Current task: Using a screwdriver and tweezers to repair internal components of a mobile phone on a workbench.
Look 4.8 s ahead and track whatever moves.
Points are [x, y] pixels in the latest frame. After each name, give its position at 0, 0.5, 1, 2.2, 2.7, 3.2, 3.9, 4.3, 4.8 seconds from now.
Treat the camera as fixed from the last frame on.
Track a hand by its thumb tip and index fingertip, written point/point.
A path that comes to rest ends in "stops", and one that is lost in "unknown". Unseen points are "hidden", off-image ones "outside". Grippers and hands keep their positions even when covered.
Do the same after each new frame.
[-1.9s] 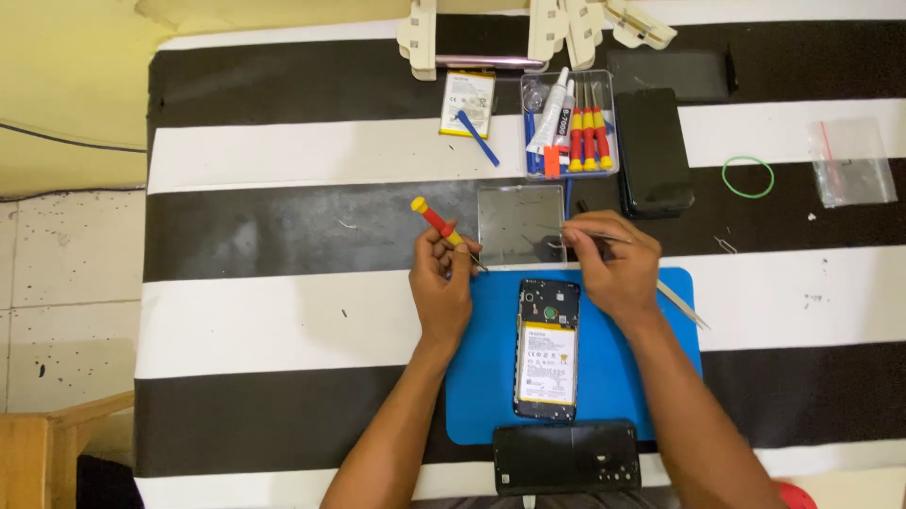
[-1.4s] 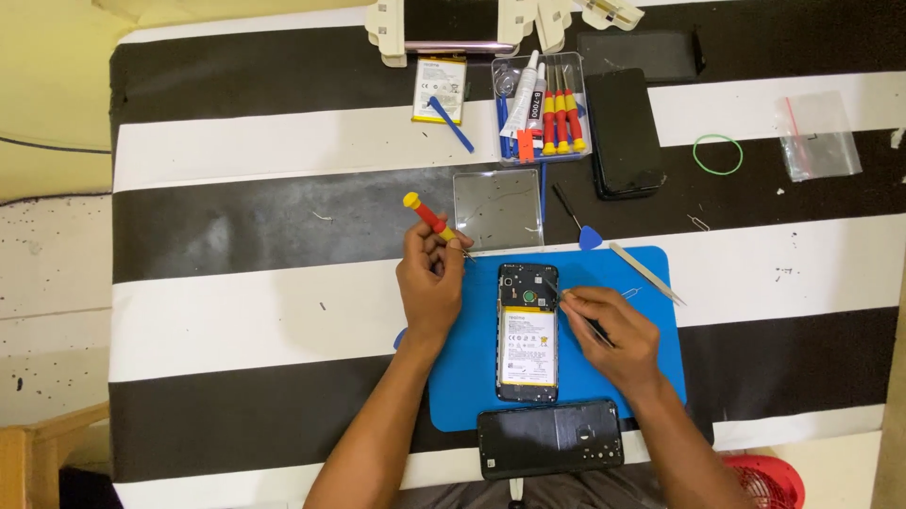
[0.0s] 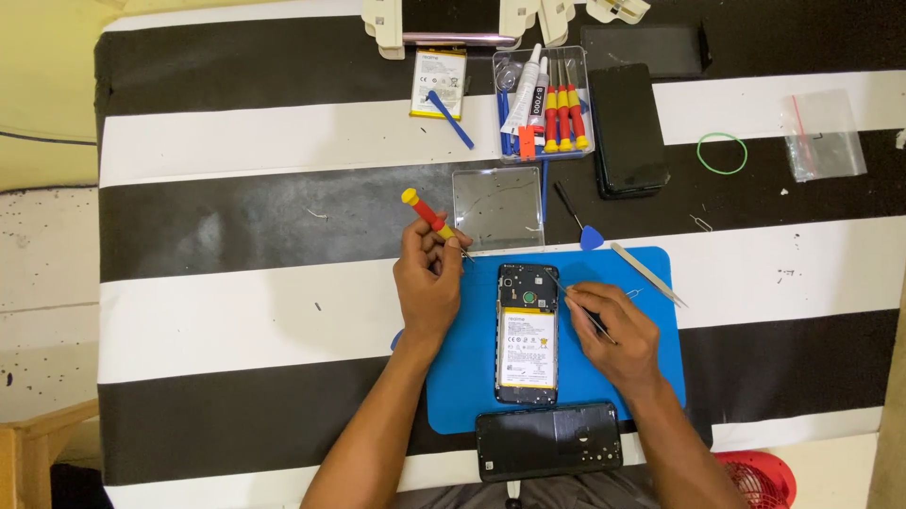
red and yellow screwdriver: [433, 221] [433, 220] [434, 221] [436, 222] [436, 222] [439, 224] [442, 225] [445, 229] [466, 241]
left hand: [453, 239]/[444, 217] [453, 240]/[444, 218] [452, 239]/[443, 217] [454, 240]/[445, 218] [454, 240]/[445, 218] [455, 243]/[448, 221] [459, 244]/[451, 223] [461, 248]/[453, 227] [480, 260]/[473, 236]

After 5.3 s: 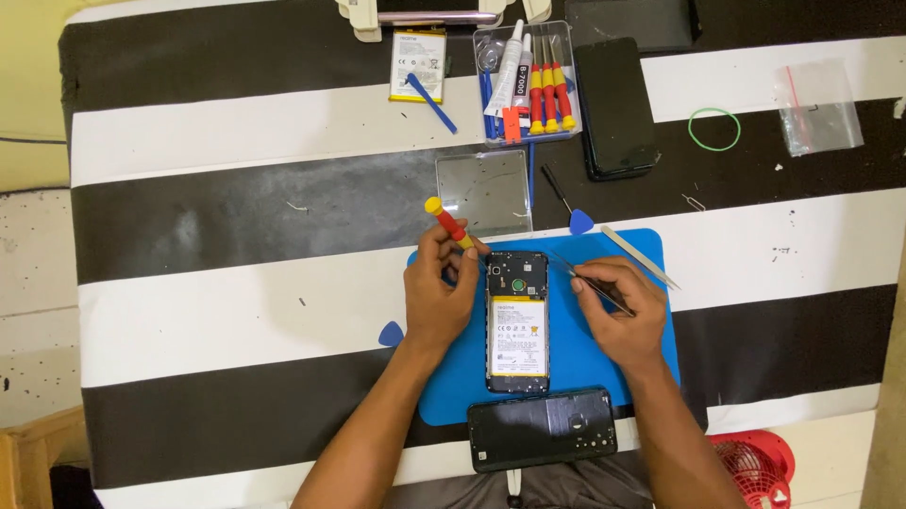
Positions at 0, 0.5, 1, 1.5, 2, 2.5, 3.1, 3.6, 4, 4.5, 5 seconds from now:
red and yellow screwdriver: [456, 230] [452, 229] [452, 230] [452, 230] [453, 231] [453, 230] [452, 229] [453, 231] [512, 268] [533, 269] [552, 268]
metal tweezers: [592, 286] [595, 289] [591, 290] [594, 289] [595, 283] [596, 284] [595, 286] [595, 285] [598, 286] [634, 289] hidden
left hand: [469, 251]/[463, 226] [465, 250]/[459, 225] [465, 250]/[457, 224] [465, 250]/[457, 224] [467, 250]/[460, 224] [466, 249]/[460, 224] [465, 251]/[458, 223] [466, 252]/[460, 226] [523, 289]/[525, 265] [536, 306]/[529, 253] [544, 309]/[542, 264]
right hand: [580, 273]/[579, 267] [581, 276]/[581, 274] [578, 277]/[575, 276] [578, 278]/[579, 274] [584, 273]/[582, 269] [581, 274]/[579, 271] [580, 276]/[578, 275] [583, 275]/[579, 271] [584, 273]/[580, 270] [647, 260]/[627, 268] [551, 273]/[560, 218]

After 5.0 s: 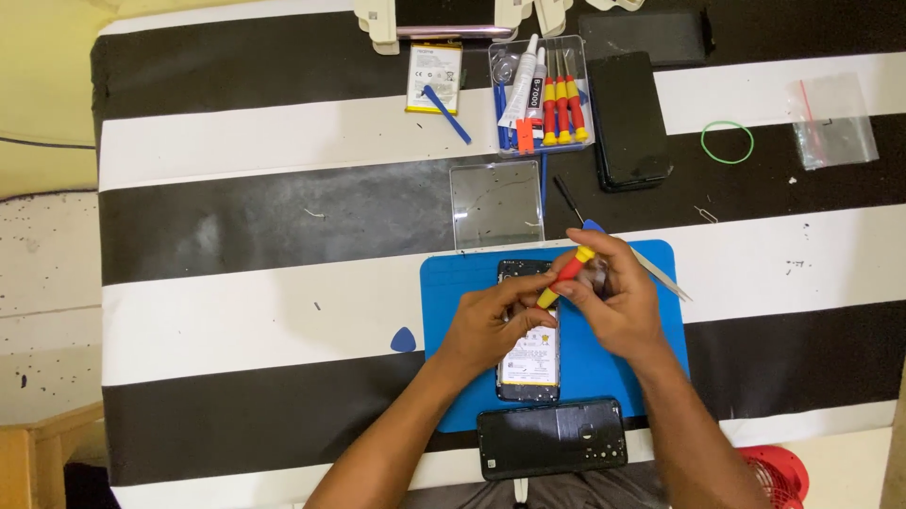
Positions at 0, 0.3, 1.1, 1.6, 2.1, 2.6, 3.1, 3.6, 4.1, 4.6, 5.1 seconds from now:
red and yellow screwdriver: [563, 277] [563, 271] [606, 249] [591, 258] [594, 253] [588, 252] [602, 245] [611, 239] [597, 256] [583, 254] [589, 249]
left hand: [555, 318]/[553, 272] [553, 308]/[542, 277] [530, 293]/[545, 279] stops
right hand: [562, 282]/[572, 228] [555, 283]/[578, 227] [601, 248]/[642, 216] [579, 264]/[610, 232] [588, 256]/[607, 221] [569, 261]/[606, 224] [588, 248]/[623, 210] [601, 241]/[647, 199] [567, 266]/[612, 225] [567, 256]/[584, 224] [571, 262]/[606, 219]

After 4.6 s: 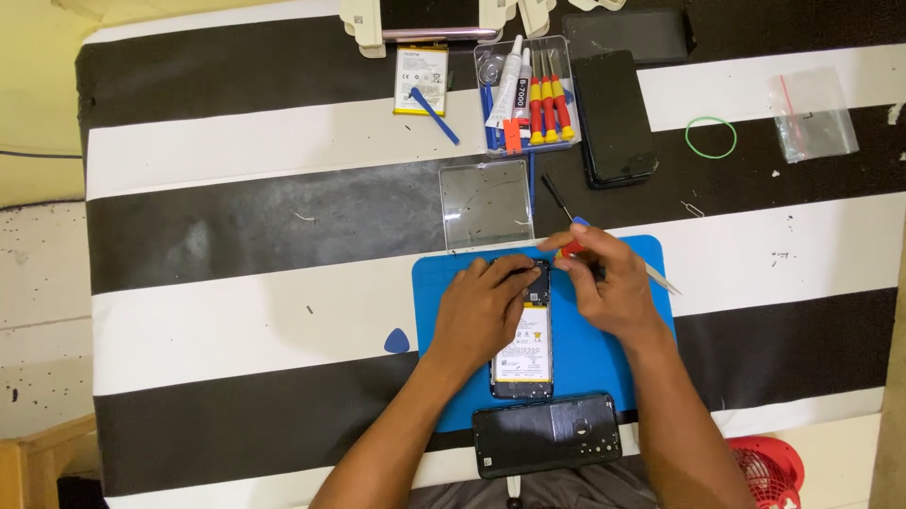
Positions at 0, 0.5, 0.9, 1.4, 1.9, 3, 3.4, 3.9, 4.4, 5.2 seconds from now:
red and yellow screwdriver: [571, 250] [577, 246] [581, 245] [577, 243] [573, 248] [428, 232] [359, 181] [387, 184] stops
metal tweezers: hidden hidden hidden hidden hidden [566, 203] [545, 200] [552, 180] [549, 183] [567, 201]
left hand: [521, 289]/[535, 276] [520, 291]/[536, 277] [521, 290]/[537, 276] [520, 290]/[536, 276] [520, 288]/[537, 277] [452, 251]/[453, 228] [389, 186]/[386, 176] [415, 189]/[414, 179] stops
right hand: [556, 253]/[571, 221] [560, 259]/[592, 216] [561, 262]/[596, 217] [563, 255]/[587, 217] [555, 259]/[585, 223] [589, 186]/[550, 182] [528, 205]/[523, 197] [536, 177]/[538, 169] [535, 177]/[536, 174] [549, 185]/[547, 184]

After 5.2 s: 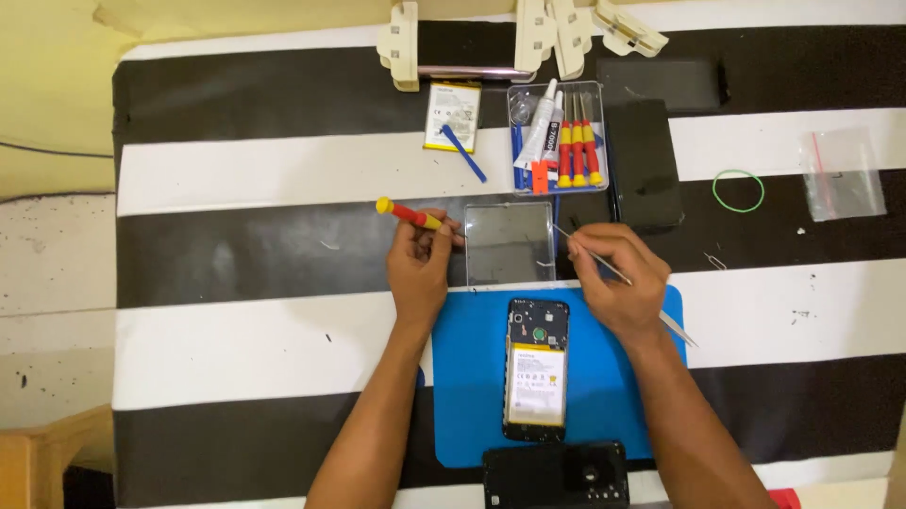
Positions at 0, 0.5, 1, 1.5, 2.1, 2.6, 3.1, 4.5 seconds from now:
metal tweezers: [593, 254] [601, 390] [597, 391] [603, 392] [564, 427] [567, 416] [567, 417] [597, 396]
right hand: [575, 236]/[574, 237] [587, 375]/[585, 372] [582, 379]/[580, 376] [588, 379]/[584, 374] [550, 433]/[555, 413] [552, 423]/[552, 402] [551, 423]/[552, 403] [585, 380]/[581, 375]

